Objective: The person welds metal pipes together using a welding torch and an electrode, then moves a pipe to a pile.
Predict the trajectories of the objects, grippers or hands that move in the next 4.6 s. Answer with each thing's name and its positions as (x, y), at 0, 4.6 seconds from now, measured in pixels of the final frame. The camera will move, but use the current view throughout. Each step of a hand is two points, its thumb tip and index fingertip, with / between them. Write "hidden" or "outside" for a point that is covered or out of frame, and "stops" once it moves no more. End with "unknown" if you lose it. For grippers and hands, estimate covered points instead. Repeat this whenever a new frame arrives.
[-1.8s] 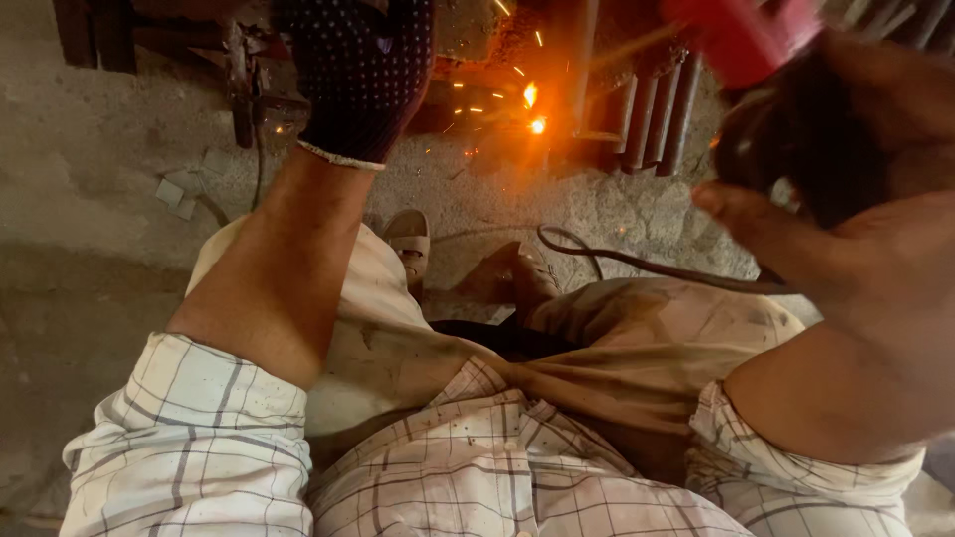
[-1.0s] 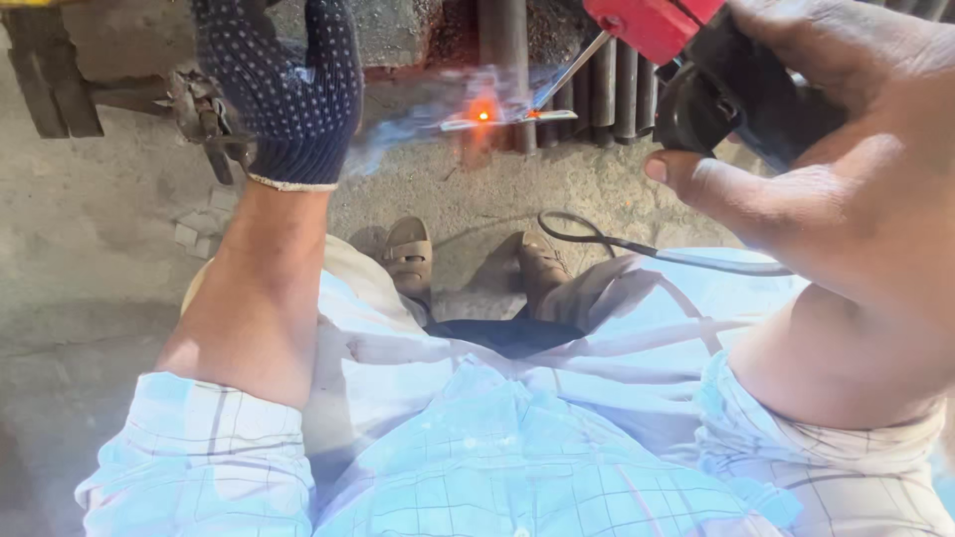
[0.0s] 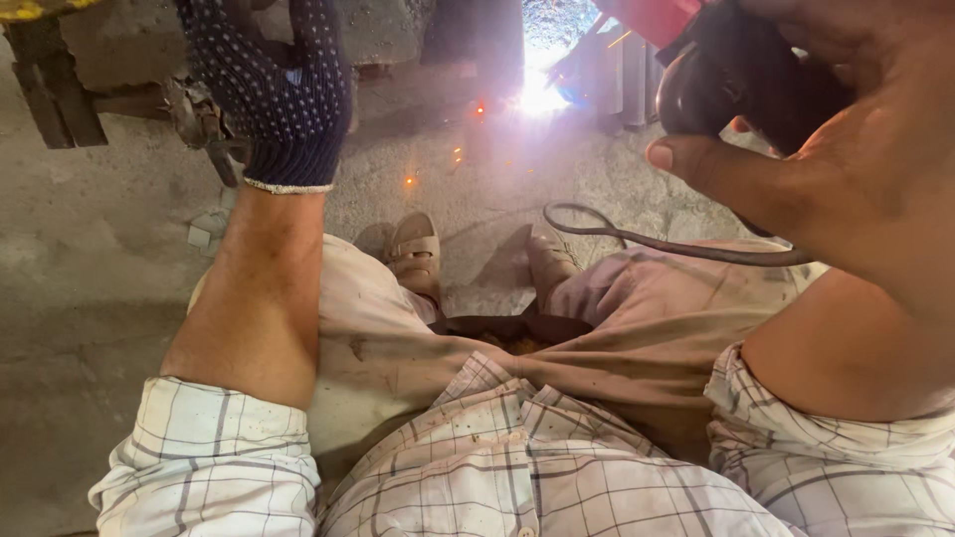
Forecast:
red and black electrode holder with rod: (724, 60) (880, 125)
right hand: (650, 143)/(676, 85) outside/(860, 95)

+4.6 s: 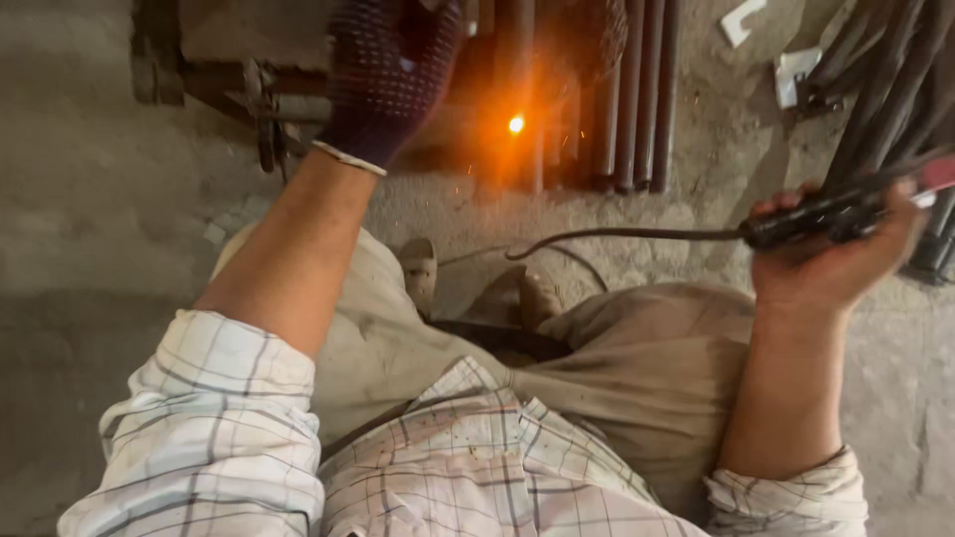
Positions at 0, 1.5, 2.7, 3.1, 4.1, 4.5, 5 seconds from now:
red and black electrode holder with rod: (851, 206) (808, 239) (793, 239) (763, 254) (759, 288) (761, 286) (751, 238)
steel pipe with welded bracket: (515, 60) outside outside outside hidden hidden hidden
dark steel pipe: hidden hidden hidden hidden hidden (592, 52) (568, 80)
left hand: (457, 13)/outside outside outside outside outside (543, 155)/(530, 164) (571, 183)/(527, 160)
right hand: (909, 192)/(833, 182) (811, 225)/(806, 225) (793, 224)/(788, 226) (763, 240)/(763, 236) (752, 273)/(751, 275) (759, 278)/(752, 280) (755, 236)/(740, 239)

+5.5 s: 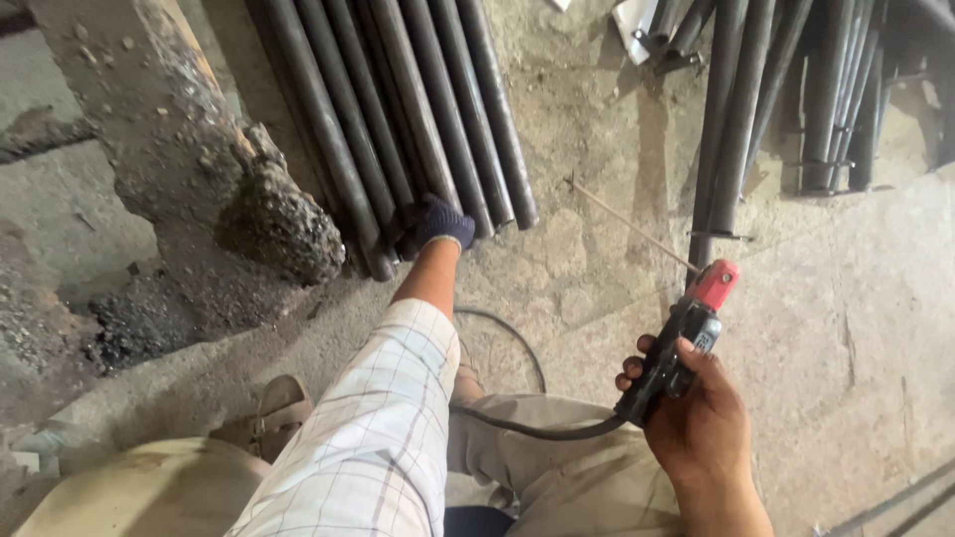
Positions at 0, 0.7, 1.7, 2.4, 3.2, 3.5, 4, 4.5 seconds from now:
red and black electrode holder with rod: (680, 340) (675, 364) (735, 404) (704, 389) (736, 418) (730, 429) (716, 424) (722, 426)
dark steel pipe: (415, 97) (391, 6) outside outside (133, 387) (211, 381) (251, 486) (254, 476)
left hand: (471, 218)/(418, 191) (494, 190)/(498, 190) (423, 461)/(333, 399) (365, 377)/(209, 303) (246, 506)/(197, 374) (319, 451)/(232, 351) (301, 490)/(188, 396) (267, 482)/(205, 366)
right hand: (687, 345)/(671, 330) (668, 360)/(664, 353) (713, 404)/(721, 380) (692, 387)/(700, 356) (696, 424)/(716, 390) (697, 431)/(713, 400) (681, 431)/(700, 393) (681, 436)/(699, 395)

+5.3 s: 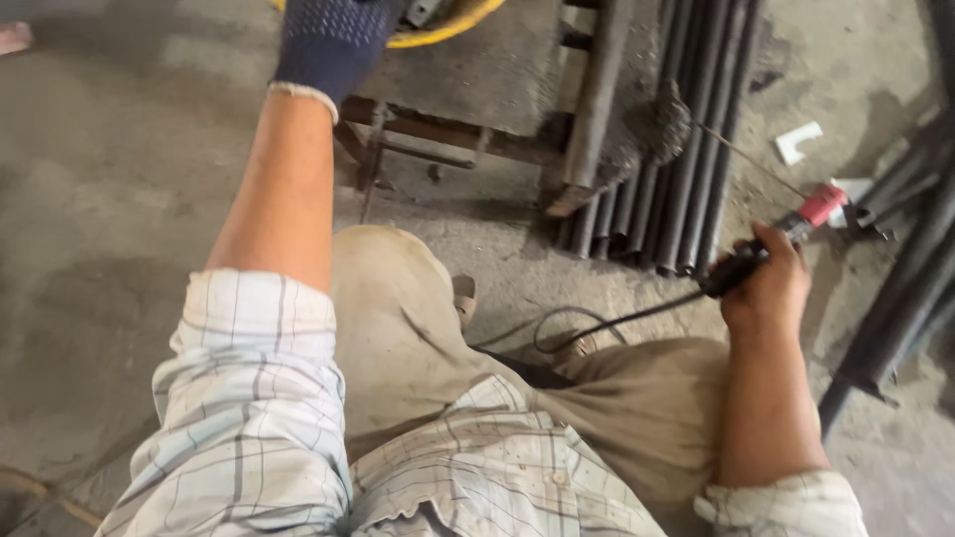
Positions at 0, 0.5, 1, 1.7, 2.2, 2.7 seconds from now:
red and black electrode holder with rod: (773, 243) (775, 241) (780, 239) (786, 245) (720, 235) (677, 249)
flat metal bracket: hidden hidden hidden (436, 92) (579, 176) (578, 172)
right hand: (760, 227)/(766, 229) (765, 226)/(765, 228) (771, 227)/(769, 226) (776, 231)/(782, 235) (666, 258)/(722, 214) (630, 288)/(692, 228)

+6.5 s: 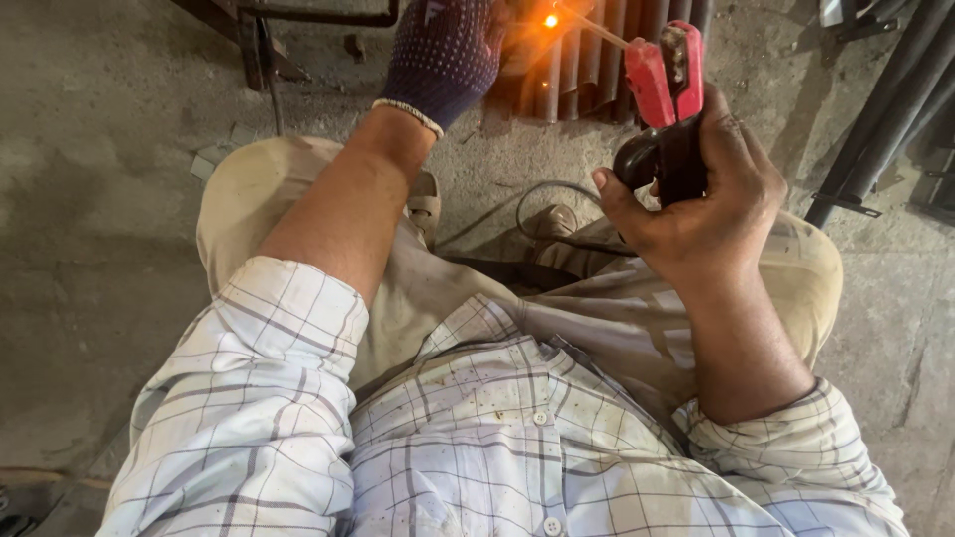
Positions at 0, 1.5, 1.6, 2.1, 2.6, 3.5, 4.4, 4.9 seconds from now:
red and black electrode holder with rod: (675, 119) (738, 49) (738, 51) (744, 33) (752, 38) (797, 21) (827, 37) (814, 50)
right hand: (618, 172)/(687, 99) (680, 138)/(737, 25) (683, 131)/(722, 38) (686, 116)/(722, 34) (692, 117)/(725, 39) (703, 106)/(757, 7) (751, 99)/(804, 55) (751, 112)/(779, 61)

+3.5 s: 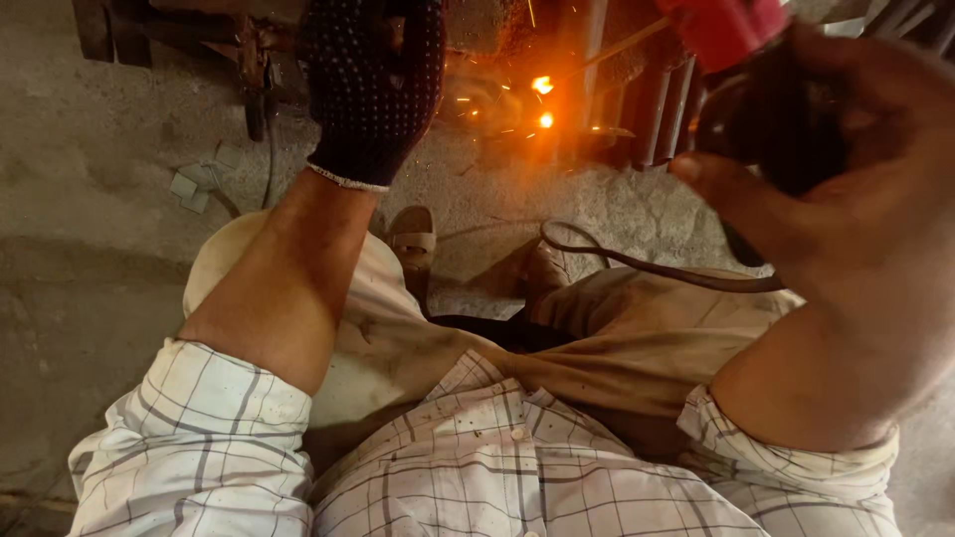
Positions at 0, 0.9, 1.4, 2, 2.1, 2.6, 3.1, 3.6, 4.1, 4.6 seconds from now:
red and black electrode holder with rod: (758, 87) (792, 96) (781, 107) (780, 107) (773, 111) (775, 109) (787, 89) (637, 225) (620, 202) (627, 210)
left hand: outside outside (429, 1)/outside (432, 10)/outside (431, 8)/outside (441, 13)/outside (435, 8)/outside (437, 7)/outside (446, 9)/outside (453, 7)/outside
right hand: (671, 165)/(719, 70) (720, 155)/(772, 111) (721, 167)/(748, 116) (717, 169)/(768, 92) (717, 173)/(748, 113) (712, 173)/(771, 89) (737, 133)/(773, 100) (586, 248)/(650, 196) (571, 226)/(633, 170) (578, 218)/(628, 161)

